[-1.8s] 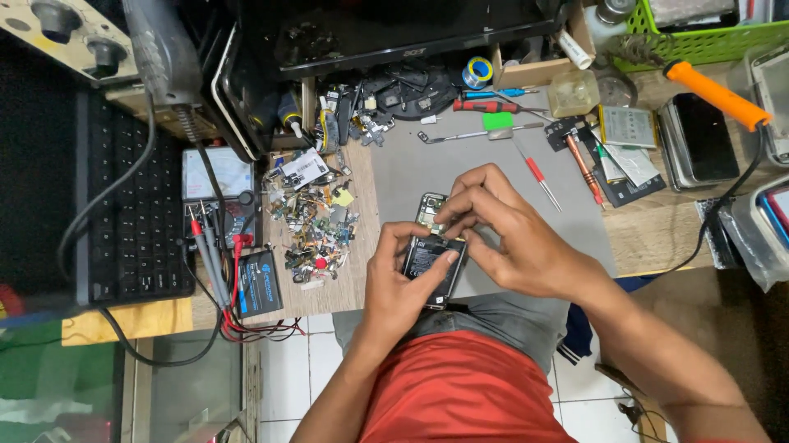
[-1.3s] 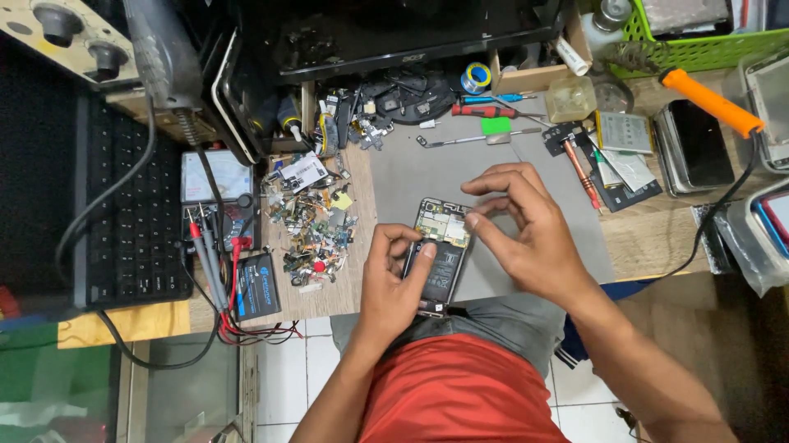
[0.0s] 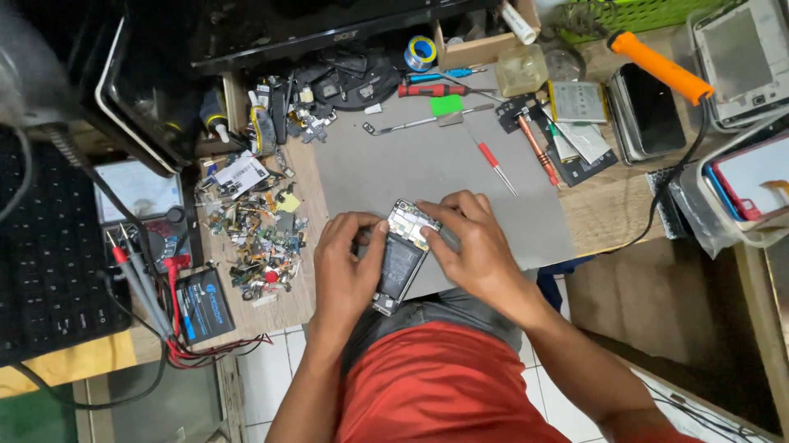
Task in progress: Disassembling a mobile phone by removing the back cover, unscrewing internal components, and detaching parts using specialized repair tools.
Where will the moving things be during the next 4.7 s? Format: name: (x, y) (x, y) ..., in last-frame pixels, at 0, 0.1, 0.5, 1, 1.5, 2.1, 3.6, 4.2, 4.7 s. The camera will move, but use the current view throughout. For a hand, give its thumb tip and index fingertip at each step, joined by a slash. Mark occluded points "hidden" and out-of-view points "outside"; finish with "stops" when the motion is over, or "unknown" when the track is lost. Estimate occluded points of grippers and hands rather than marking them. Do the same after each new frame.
left hand: (382, 224)/(383, 228) (382, 225)/(384, 227) (385, 250)/(384, 245) (383, 251)/(371, 264) (388, 254)/(387, 244) (419, 285)/(402, 250) (419, 281)/(407, 245) (417, 281)/(397, 249) (413, 277)/(399, 257)
right hand: (426, 231)/(419, 206) (432, 231)/(424, 206) (448, 225)/(439, 199) (452, 221)/(444, 202) (460, 216)/(453, 202) (441, 226)/(424, 188) (410, 246)/(392, 206) (411, 243)/(392, 204) (428, 223)/(406, 189)

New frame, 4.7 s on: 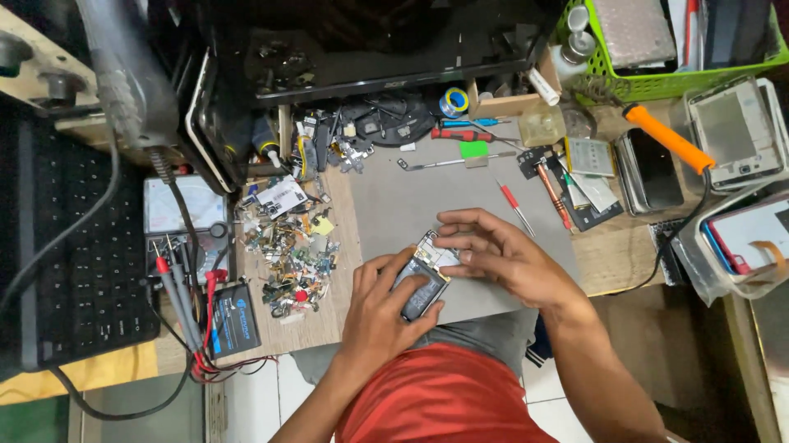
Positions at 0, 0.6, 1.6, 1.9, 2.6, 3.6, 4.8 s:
right hand: (460, 252)/(439, 220) (454, 252)/(434, 221) (452, 244)/(433, 204) (449, 244)/(432, 205) (443, 251)/(426, 212) (445, 237)/(422, 198) (444, 243)/(422, 210)

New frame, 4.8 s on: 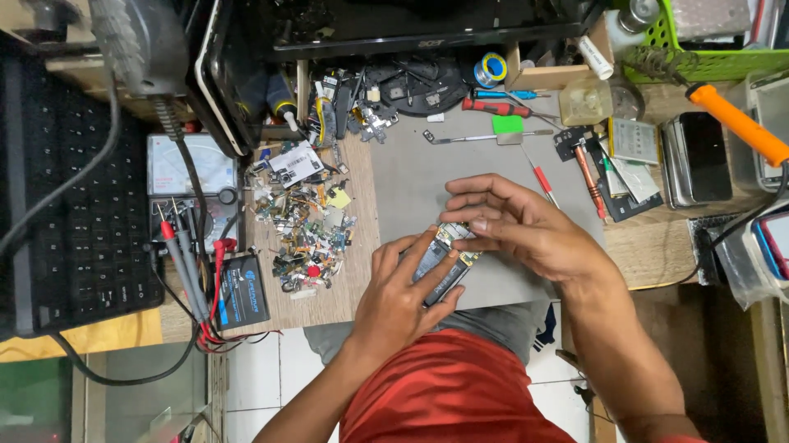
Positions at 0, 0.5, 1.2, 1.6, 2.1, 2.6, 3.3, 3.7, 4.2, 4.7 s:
opened smartphone with exposed battery: (444, 262) (445, 259) (453, 256) (452, 259) (451, 258) (452, 257) (454, 256) (459, 242) stops
left hand: (460, 288)/(457, 259) (460, 288)/(457, 254) (462, 286)/(447, 249) (462, 286)/(445, 248) (463, 285)/(445, 248) (463, 285)/(446, 247) (461, 291)/(441, 255) (450, 272)/(453, 249) stops
right hand: (475, 226)/(451, 188) (472, 217)/(450, 183) (474, 209)/(456, 172) (471, 215)/(454, 176) (472, 212)/(453, 176) (475, 204)/(455, 171) (484, 265)/(465, 200) (481, 254)/(472, 198) (474, 232)/(469, 211) (472, 219)/(468, 211)

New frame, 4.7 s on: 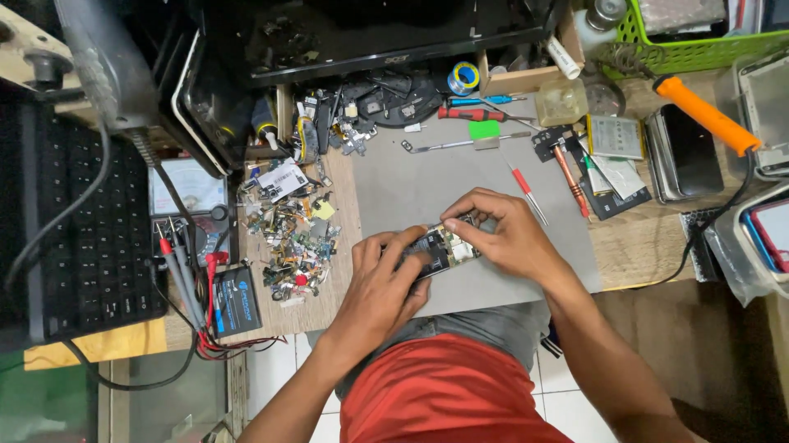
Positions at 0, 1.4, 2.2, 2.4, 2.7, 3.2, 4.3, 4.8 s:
opened smartphone with exposed battery: (436, 251) (435, 251) (434, 252) (407, 250) (320, 243) (223, 292) (249, 284) (245, 285)
left hand: (426, 278)/(430, 261) (424, 282)/(444, 247) (431, 278)/(419, 256) (413, 278)/(378, 255) (344, 280)/(275, 259) (249, 329)/(166, 320) (266, 332)/(191, 315) (263, 333)/(183, 319)
right hand: (445, 225)/(441, 218) (487, 226)/(467, 209) (488, 230)/(470, 207) (520, 206)/(509, 181) (461, 251)/(490, 198) (429, 236)/(458, 186) (365, 303)/(378, 238) (348, 356)/(357, 279)

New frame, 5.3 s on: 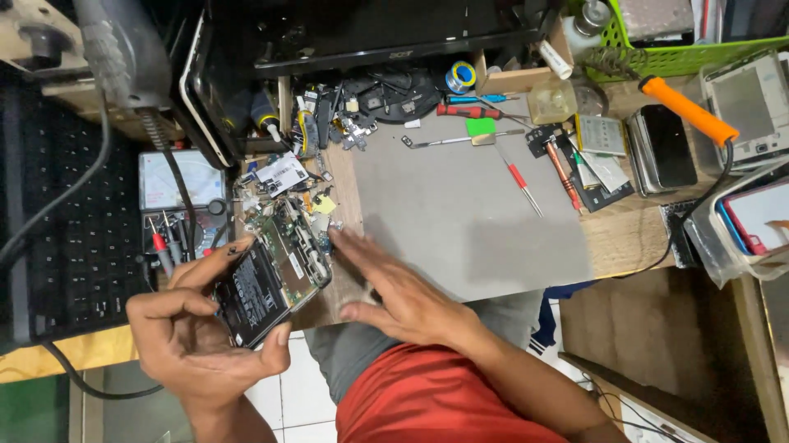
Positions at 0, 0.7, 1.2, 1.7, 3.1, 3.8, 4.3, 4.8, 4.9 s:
opened smartphone with exposed battery: (269, 274) (250, 280) (264, 269) (300, 246) (450, 238) (456, 233) (450, 227) (445, 219) (443, 216)
copper precision screwdriver: (565, 177) (565, 177) (565, 177) (565, 177) (572, 167) (512, 197) (518, 207) (527, 205) (532, 199)
left hand: (289, 320)/(207, 307) (270, 326)/(187, 319) (281, 319)/(200, 308) (321, 290)/(247, 277) (453, 273)/(454, 238) (423, 259)/(455, 232) (482, 282)/(441, 226) (472, 273)/(454, 229) (471, 259)/(455, 239)
right hand: (348, 299)/(352, 220) (375, 231)/(399, 175) (354, 276)/(353, 203) (401, 331)/(375, 292) (569, 180)/(573, 160) (524, 213)/(512, 181) (533, 224)/(522, 192) (534, 218)/(527, 184) (536, 213)/(529, 178)

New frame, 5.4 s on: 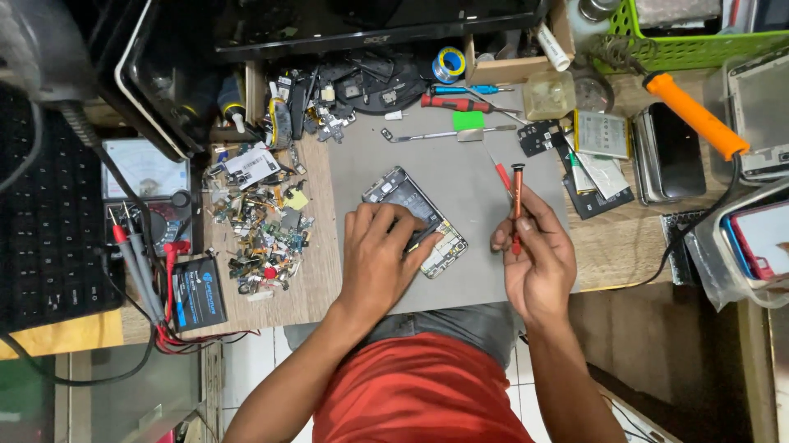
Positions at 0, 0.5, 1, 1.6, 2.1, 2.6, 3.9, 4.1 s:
copper precision screwdriver: (518, 209) (520, 212) (517, 220) (503, 223) (492, 230) (481, 238) (470, 238) (470, 237)
left hand: (437, 238)/(422, 234) (434, 231)/(418, 230) (433, 235)/(411, 217) (435, 267)/(415, 234) (447, 280)/(420, 231) stops
right hand: (522, 223)/(521, 188) (525, 226)/(519, 190) (507, 227)/(569, 187) (493, 230)/(557, 191) (483, 236)/(527, 201) (473, 240)/(504, 212) (472, 241)/(477, 221) (476, 235)/(484, 220)

